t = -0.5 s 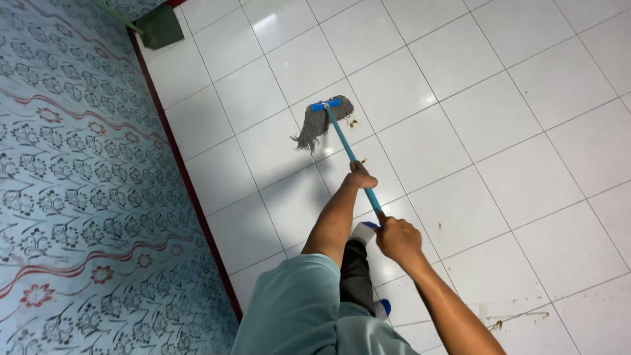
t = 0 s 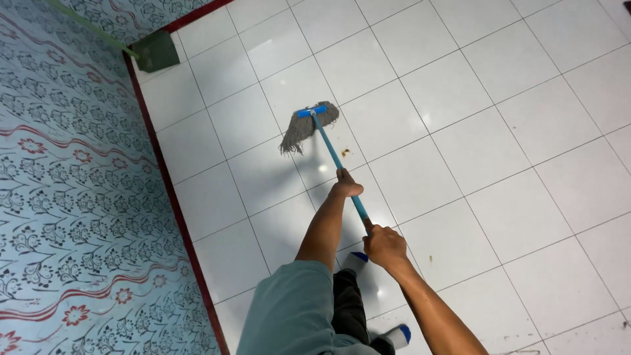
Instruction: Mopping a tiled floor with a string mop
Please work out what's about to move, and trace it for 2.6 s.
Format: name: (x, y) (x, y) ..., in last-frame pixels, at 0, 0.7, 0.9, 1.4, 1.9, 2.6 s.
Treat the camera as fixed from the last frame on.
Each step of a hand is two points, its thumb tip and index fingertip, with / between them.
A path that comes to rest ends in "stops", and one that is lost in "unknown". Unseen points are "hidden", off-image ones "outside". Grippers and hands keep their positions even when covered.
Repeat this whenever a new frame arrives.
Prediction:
string mop with blue handle: (332, 153) (400, 259) (395, 253) (363, 170) (413, 230) (343, 125)
left hand: (358, 192)/(343, 172) (441, 296)/(412, 260) (435, 289)/(407, 253) (398, 212)/(376, 190) (471, 270)/(457, 261) (381, 164)/(361, 147)
right hand: (365, 240)/(371, 235) outside outside/(465, 343) (416, 267)/(416, 258) (524, 343)/(515, 317) (394, 200)/(396, 189)

